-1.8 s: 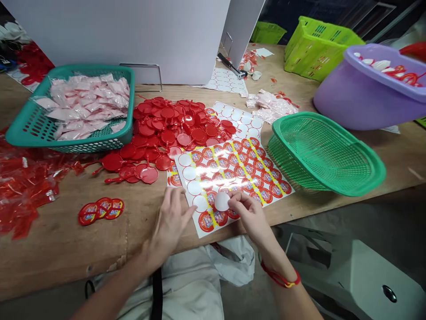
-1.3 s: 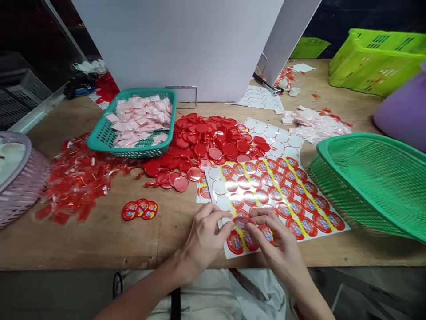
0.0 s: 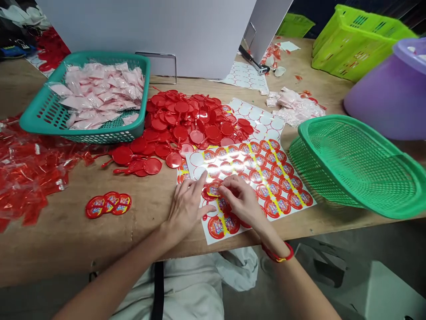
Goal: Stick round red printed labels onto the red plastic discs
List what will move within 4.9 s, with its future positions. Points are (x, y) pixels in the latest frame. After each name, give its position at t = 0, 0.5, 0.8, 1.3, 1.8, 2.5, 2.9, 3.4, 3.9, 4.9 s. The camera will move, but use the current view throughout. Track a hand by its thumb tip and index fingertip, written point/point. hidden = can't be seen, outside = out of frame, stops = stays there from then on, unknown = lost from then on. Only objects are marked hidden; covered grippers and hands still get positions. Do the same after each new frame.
sheet of round red labels: (248, 187) (248, 187) (248, 187) (248, 187) (248, 187) (248, 187) (248, 187) (248, 187) (247, 194) (261, 189)
red plastic disc with stem: (211, 191) (209, 192) (209, 192) (211, 191) (205, 201) (194, 214) (177, 234) (105, 201) (94, 196) (94, 196)
round red printed label: (214, 189) (209, 192) (209, 192) (211, 191) (205, 201) (194, 214) (177, 234) (105, 201) (94, 196) (94, 196)
left hand: (210, 204)/(210, 174) (210, 201)/(207, 169) (210, 201)/(207, 169) (208, 199)/(209, 185) (210, 199)/(204, 188) (194, 227)/(192, 208) (174, 244)/(178, 239) (99, 199)/(102, 185) (208, 249)/(209, 263) (213, 232)/(216, 248)
right hand: (219, 186)/(220, 193) (216, 189)/(215, 194) (216, 189)/(214, 194) (211, 191)/(213, 179) (213, 206)/(206, 209) (200, 220)/(194, 223) (180, 242)/(176, 249) (204, 247)/(204, 224) (231, 254)/(219, 242) (222, 237)/(220, 244)

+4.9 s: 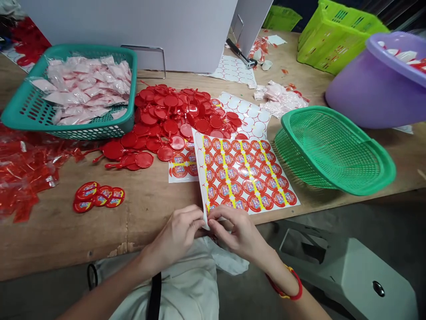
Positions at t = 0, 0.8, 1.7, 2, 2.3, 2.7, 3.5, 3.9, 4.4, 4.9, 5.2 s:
red plastic disc with stem: hidden hidden hidden (198, 167) (195, 178) (201, 184) (209, 182) (207, 182) (205, 184) (185, 192) (179, 196)
round red printed label: (212, 213) (216, 198) (221, 169) (227, 164) (223, 157) (221, 160) (209, 182) (207, 182) (205, 184) (185, 192) (180, 196)
left hand: (202, 218)/(206, 231) (207, 209)/(208, 207) (168, 155)/(165, 156) (194, 158)/(191, 167) (209, 167)/(204, 175) (199, 170)/(204, 169) (211, 193)/(209, 172) (210, 194)/(209, 173) (208, 187)/(208, 182) (189, 187)/(183, 183) (176, 193)/(174, 189)
right hand: (211, 221)/(209, 227) (223, 199)/(227, 205) (219, 186)/(222, 173) (227, 179)/(231, 169) (223, 179)/(226, 164) (211, 181)/(224, 165) (215, 176)/(215, 181) (212, 176)/(211, 181) (208, 181)/(208, 175) (194, 201)/(189, 200) (187, 204)/(182, 206)

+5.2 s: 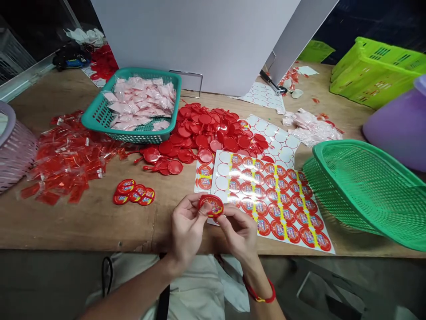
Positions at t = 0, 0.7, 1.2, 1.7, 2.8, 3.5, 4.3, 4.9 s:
sheet of round red labels: (270, 198) (270, 198) (270, 198) (266, 200) (264, 201) (258, 198) (258, 202) (258, 202)
red plastic disc with stem: (211, 206) (132, 194) (128, 180) stops
round red printed label: (211, 206) (132, 194) (128, 180) stops
round red printed label: hidden (239, 221) (239, 221) (239, 221) (239, 229) (236, 224) (232, 217) (242, 180)
left hand: (211, 202)/(207, 198) (134, 193)/(134, 181) (211, 239)/(212, 248) (228, 216)/(218, 201) (225, 228)/(225, 229) (213, 223)/(219, 224) (195, 197)/(196, 186) (208, 188)/(210, 191)
right hand: (218, 215)/(214, 216) (199, 208)/(197, 203) (245, 254)/(245, 231) (251, 235)/(249, 219) (234, 233)/(229, 233) (242, 228)/(238, 231) (237, 217)/(235, 220) (233, 202)/(245, 189)

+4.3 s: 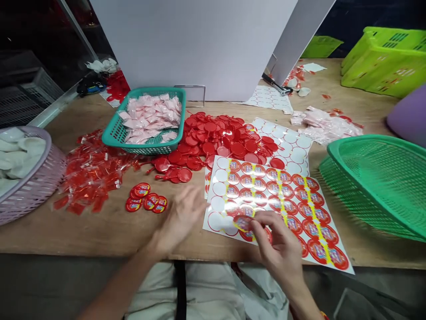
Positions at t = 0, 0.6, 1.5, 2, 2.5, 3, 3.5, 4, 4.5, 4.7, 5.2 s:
sheet of round red labels: (274, 207) (274, 207) (274, 207) (274, 207) (274, 207) (274, 207) (274, 207) (274, 207) (274, 207) (274, 207) (266, 213)
red plastic disc with stem: hidden (225, 198) (223, 213) (222, 213) (224, 214) (216, 207) (210, 212) (194, 221) (141, 190) stops
round red printed label: (244, 222) (249, 184) (223, 213) (223, 213) (224, 214) (216, 207) (210, 212) (193, 221) (141, 190) stops
left hand: (206, 203)/(206, 192) (217, 193)/(220, 196) (221, 223)/(224, 204) (221, 222)/(224, 205) (221, 220)/(225, 210) (220, 203)/(207, 203) (211, 220)/(201, 213) (197, 227)/(195, 222) (145, 186)/(145, 171) (185, 194)/(190, 188) (227, 255)/(225, 254)
right hand: (249, 222)/(247, 225) (244, 207)/(255, 193) (230, 206)/(230, 212) (229, 207)/(229, 212) (226, 211)/(230, 197) (224, 219)/(220, 223) (216, 218)/(213, 221) (199, 228)/(198, 234) (191, 192)/(191, 187) (229, 204)/(227, 197) (279, 264)/(262, 249)

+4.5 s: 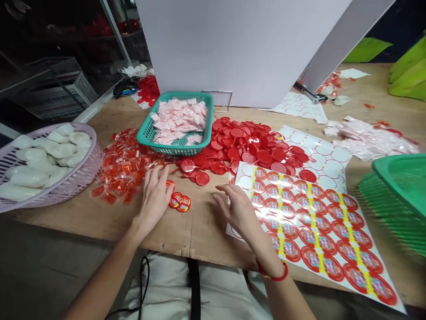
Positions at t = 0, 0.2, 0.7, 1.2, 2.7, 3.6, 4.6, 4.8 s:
sheet of round red labels: (303, 224) (303, 224) (296, 226) (288, 240) (288, 234) (284, 230) (289, 236) (289, 236)
round red printed label: hidden hidden (265, 226) (265, 226) (256, 247) (259, 246) (268, 216) (279, 215)
left hand: (174, 183)/(174, 169) (213, 195)/(217, 190) (258, 262)/(253, 261) (260, 246)/(250, 235) (251, 244)/(247, 237) (232, 239)/(227, 217) (204, 182)/(204, 178) (220, 183)/(219, 182)
right hand: (219, 194)/(218, 189) (259, 211)/(256, 203) (312, 282)/(293, 263) (287, 291)/(280, 279) (249, 252)/(249, 253) (268, 248)/(267, 257) (273, 232)/(274, 222) (283, 230)/(284, 225)

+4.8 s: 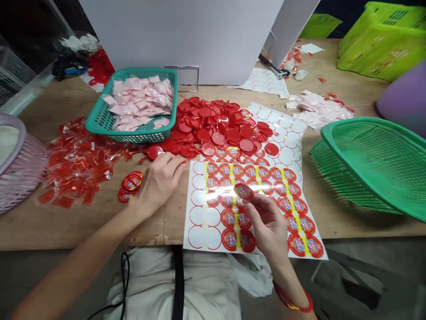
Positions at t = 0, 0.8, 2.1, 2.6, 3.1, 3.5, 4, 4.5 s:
red plastic disc with stem: (179, 172) (201, 203) (199, 204) (202, 202) (198, 208) (187, 219) (122, 183) (131, 181)
round red printed label: (244, 191) (201, 203) (200, 204) (203, 202) (199, 207) (187, 218) (122, 183) (131, 181)
left hand: (186, 168)/(187, 168) (202, 214)/(201, 189) (197, 200)/(198, 191) (198, 198)/(193, 195) (204, 209)/(204, 201) (190, 220)/(194, 214) (129, 176)/(127, 162) (190, 198)/(189, 190)
right hand: (246, 204)/(247, 199) (208, 197)/(207, 203) (204, 194)/(197, 201) (213, 212)/(211, 207) unknown

